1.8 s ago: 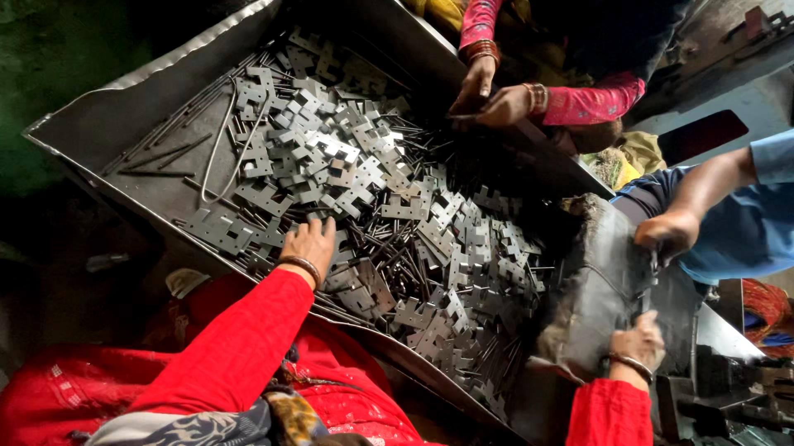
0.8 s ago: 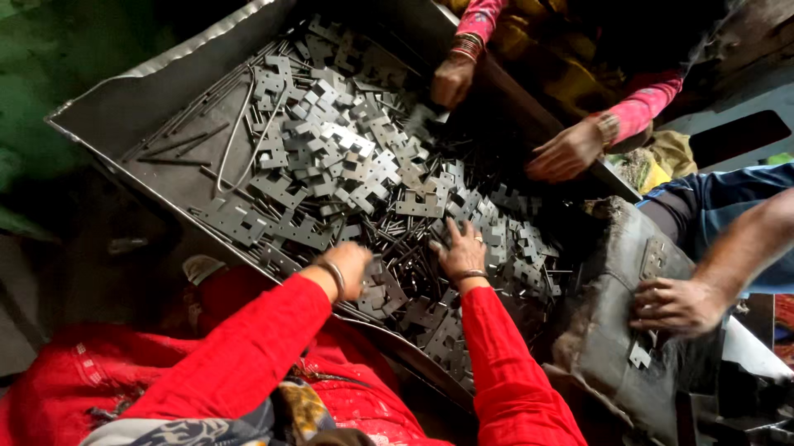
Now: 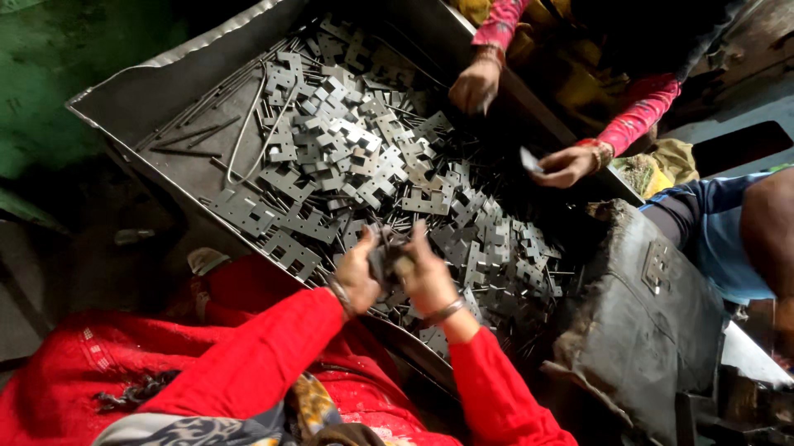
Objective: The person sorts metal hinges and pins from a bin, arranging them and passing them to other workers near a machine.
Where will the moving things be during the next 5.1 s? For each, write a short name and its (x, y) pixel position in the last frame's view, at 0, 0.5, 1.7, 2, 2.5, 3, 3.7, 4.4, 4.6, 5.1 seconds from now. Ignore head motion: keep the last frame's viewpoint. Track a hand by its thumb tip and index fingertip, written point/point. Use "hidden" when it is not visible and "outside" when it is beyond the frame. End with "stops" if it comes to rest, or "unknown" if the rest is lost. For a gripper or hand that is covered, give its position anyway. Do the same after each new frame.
notched steel hinge leaf: (380, 258) (586, 270) (653, 356) (653, 356) hidden hidden hidden hidden hidden hidden
notched steel hinge leaf: (397, 258) (586, 270) (653, 356) (653, 356) hidden hidden hidden hidden hidden hidden
notched steel hinge leaf: hidden hidden (364, 178) (368, 207) (346, 222) (486, 264) (649, 344) (649, 344) (649, 344) hidden
notched steel hinge leaf: hidden hidden (499, 295) (471, 314) (464, 259) (486, 264) (649, 344) (649, 344) (649, 344) hidden
notched steel hinge leaf: hidden hidden hidden hidden hidden hidden hidden (387, 236) (381, 237) (381, 200)
notched steel hinge leaf: hidden hidden hidden hidden hidden hidden hidden hidden (486, 252) (503, 273)
left hand: (366, 233)/(390, 234) (377, 284)/(369, 254) (371, 213)/(372, 164) (364, 208)/(361, 206) (359, 196)/(368, 198) (443, 282)/(433, 255) (386, 209)/(383, 194) (375, 232)/(376, 233) (373, 230)/(374, 230) (378, 208)/(390, 199)
right hand: (402, 264)/(415, 223) (590, 299)/(593, 279) (500, 302)/(501, 282) (486, 305)/(482, 289) (482, 288)/(483, 271) (492, 299)/(493, 280) (467, 261)/(480, 227) (444, 264)/(445, 241) (491, 246)/(496, 233) (512, 267)/(510, 254)

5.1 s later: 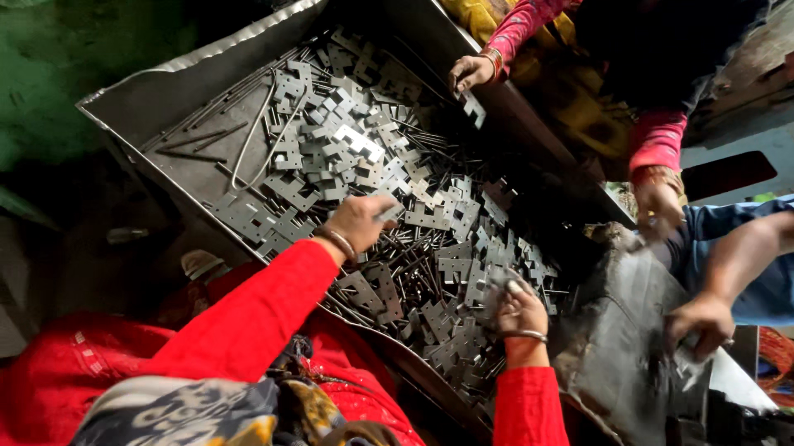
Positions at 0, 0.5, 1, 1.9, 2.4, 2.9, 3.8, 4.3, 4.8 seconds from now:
notched steel hinge leaf: (387, 208) (372, 269) (628, 327) (646, 364) stops
notched steel hinge leaf: (502, 287) (417, 270) (628, 327) (646, 364) stops
notched steel hinge leaf: hidden hidden hidden (387, 236) (363, 231) (407, 286) (664, 391) stops
notched steel hinge leaf: hidden hidden hidden (443, 307) (482, 299) (412, 286) (664, 391) stops
notched steel hinge leaf: hidden hidden hidden hidden hidden hidden hidden (386, 219) (368, 287)
notched steel hinge leaf: hidden hidden hidden hidden hidden hidden hidden (448, 319) (496, 308)
left hand: (383, 216)/(395, 208) (376, 242)/(396, 244) (386, 280)/(369, 250) (385, 237)/(390, 221) (353, 239)/(351, 236) (405, 242)/(425, 272) (384, 261)/(385, 257) (387, 237)/(410, 211) (361, 280)/(358, 279)
right hand: (512, 283)/(509, 270) (415, 273)/(421, 248) (631, 331)/(641, 315) (444, 312)/(442, 301) (500, 303)/(506, 287) (420, 302)/(431, 269) (596, 338)/(594, 320) (465, 330)/(455, 310) (493, 314)/(500, 303)

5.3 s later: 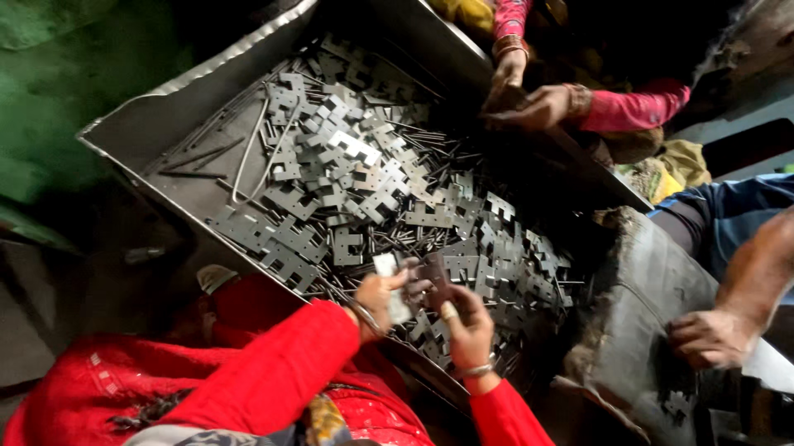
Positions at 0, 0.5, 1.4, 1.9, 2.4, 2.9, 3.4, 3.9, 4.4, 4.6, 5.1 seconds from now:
notched steel hinge leaf: (392, 285) (532, 283) (654, 358) (654, 358) (654, 358) hidden hidden hidden hidden hidden hidden
notched steel hinge leaf: (434, 279) (532, 283) (654, 358) (654, 358) (654, 358) hidden hidden hidden hidden hidden hidden
notched steel hinge leaf: hidden hidden (405, 253) (389, 281) (333, 212) (379, 281) (679, 321) (657, 352) stops
notched steel hinge leaf: hidden hidden (486, 285) (484, 309) (504, 302) (384, 284) (679, 321) (657, 352) stops
notched steel hinge leaf: hidden hidden hidden hidden hidden hidden hidden (390, 303) (353, 279) (352, 288) (331, 250)
left hand: (409, 275)/(411, 266) (364, 258)/(357, 260) (384, 259)/(371, 210) (375, 272)/(380, 265) (356, 218)/(357, 214) (396, 261)/(411, 284) (306, 258)/(310, 255) (405, 290)/(402, 280) (340, 273)/(338, 274) (342, 287)/(339, 286) (351, 234)/(358, 232)
right hand: (446, 304)/(453, 285) (543, 308)/(549, 285) (472, 295)/(494, 280) (494, 320)/(498, 299) (521, 306)/(526, 288) (394, 312)/(392, 272) (654, 339)/(681, 316) (483, 322)/(477, 294) (492, 327)/(472, 310) (478, 334)/(474, 295) (484, 319)/(475, 299)

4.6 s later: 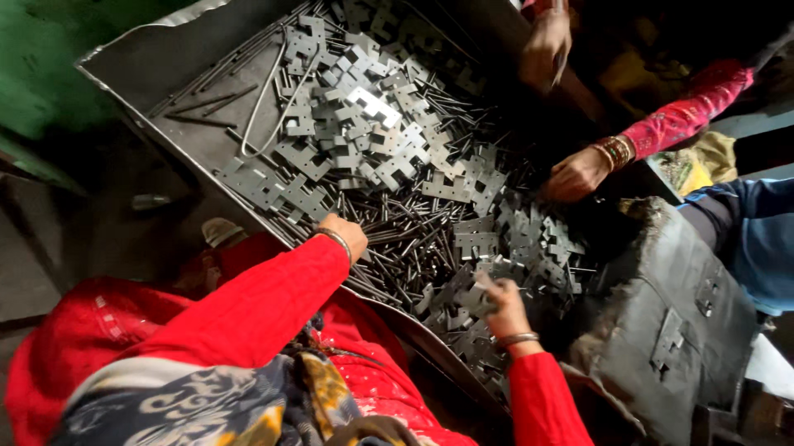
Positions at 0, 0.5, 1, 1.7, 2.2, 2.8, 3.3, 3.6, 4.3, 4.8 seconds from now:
notched steel hinge leaf: (362, 251) (346, 210) (425, 259) (496, 279) (566, 281) (677, 347) (677, 347) hidden hidden hidden
notched steel hinge leaf: (488, 285) (484, 284) (431, 271) (496, 279) (566, 281) (677, 347) (677, 347) hidden hidden hidden
notched steel hinge leaf: hidden hidden (241, 186) (251, 162) (418, 240) (462, 281) (365, 204) (355, 193) (340, 177) (419, 262)
notched steel hinge leaf: hidden hidden hidden hidden hidden hidden (497, 311) (499, 291) (490, 287) (422, 267)
steel hinge pin: hidden (362, 221) (423, 250) (487, 280) hidden hidden hidden hidden hidden hidden
left hand: (352, 249)/(349, 248) (367, 195)/(375, 194) (437, 269)/(432, 252) (267, 196)/(266, 190) (407, 248)/(409, 231) (431, 276)/(446, 274) (361, 160)/(370, 144) (356, 258)/(357, 249) (360, 188)/(359, 186) (402, 228)/(431, 241)
right hand: (485, 308)/(485, 269) (493, 294)/(486, 273) (435, 284)/(444, 251) (514, 299)/(511, 275) (577, 306)/(588, 281) (568, 301)/(568, 288) (491, 334)/(499, 315) (506, 301)/(516, 291) (495, 287)/(491, 274) (420, 311)/(429, 266)

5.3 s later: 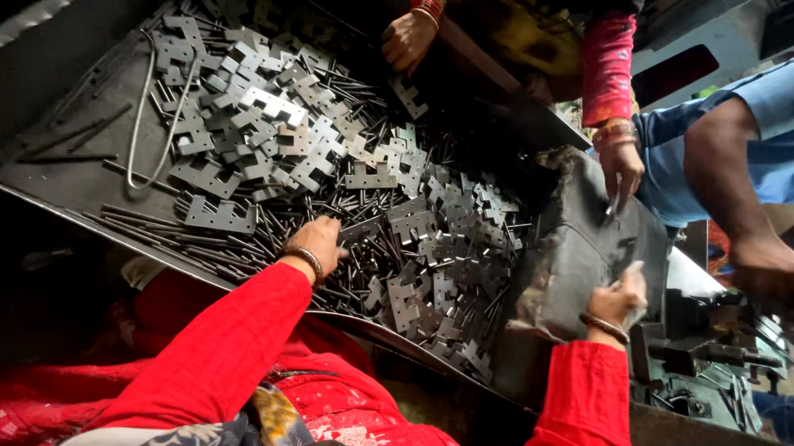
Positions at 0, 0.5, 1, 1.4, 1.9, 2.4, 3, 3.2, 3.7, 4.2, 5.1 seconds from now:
notched steel hinge leaf: (630, 275) (598, 279) hidden hidden hidden hidden hidden hidden hidden hidden hidden
notched steel hinge leaf: (630, 275) (598, 279) hidden hidden hidden hidden hidden hidden hidden hidden hidden
notched steel hinge leaf: (357, 230) (322, 201) (336, 256) (260, 227) (319, 273) (556, 261) (597, 296) (597, 296) hidden hidden hidden
notched steel hinge leaf: hidden (397, 299) (419, 279) (469, 268) (325, 274) (556, 261) (597, 296) (597, 296) hidden hidden hidden
notched steel hinge leaf: hidden hidden hidden hidden hidden hidden hidden (328, 232) (329, 216) (303, 187) (612, 274)
notched steel hinge leaf: hidden hidden hidden hidden hidden hidden hidden (400, 231) (408, 266) (450, 265) (612, 274)
left hand: (345, 257)/(333, 232) (302, 218)/(282, 191) (327, 257)/(324, 257) (284, 219)/(281, 213) (317, 235)/(343, 237) (235, 217)/(195, 204) (317, 228)/(315, 219) (310, 201)/(312, 201) (317, 217)/(314, 217) (312, 191)/(313, 188) (306, 200)/(311, 188)
right hand: (622, 279)/(642, 259) (396, 303)/(407, 275) (432, 286)/(431, 273) (490, 246)/(466, 242) (356, 286)/(345, 251) (568, 259)/(573, 240) (420, 245)/(403, 209) (413, 239)/(397, 217) (410, 277)/(404, 257) (451, 261)/(447, 242) (613, 276)/(633, 258)

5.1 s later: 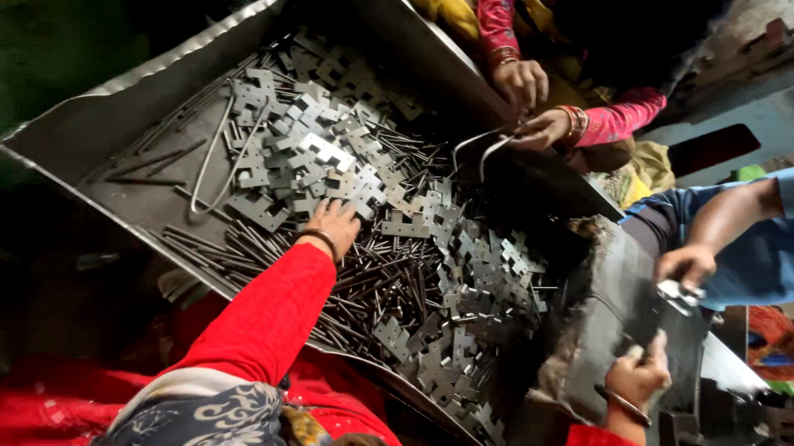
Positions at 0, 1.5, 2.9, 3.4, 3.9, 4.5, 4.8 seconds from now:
notched steel hinge leaf: hidden (302, 221) (635, 370) (635, 370) hidden hidden hidden
notched steel hinge leaf: hidden (466, 274) (635, 370) (635, 370) hidden hidden hidden
notched steel hinge leaf: hidden hidden (347, 296) (367, 255) (352, 268) (333, 284) (386, 322)
notched steel hinge leaf: hidden hidden (398, 332) (452, 322) (441, 318) (441, 313) (390, 329)
left hand: (348, 232)/(354, 222) (321, 199)/(324, 196) (338, 283)/(340, 274) (352, 252)/(372, 244) (339, 245)/(336, 242) (352, 263)/(363, 255) (387, 283)/(403, 304)
right hand: (646, 349)/(669, 333) (480, 260)/(486, 244) (394, 350)/(406, 317) (458, 332)/(453, 319) (448, 330)/(443, 317) (446, 313)/(448, 289) (394, 354)/(400, 310)

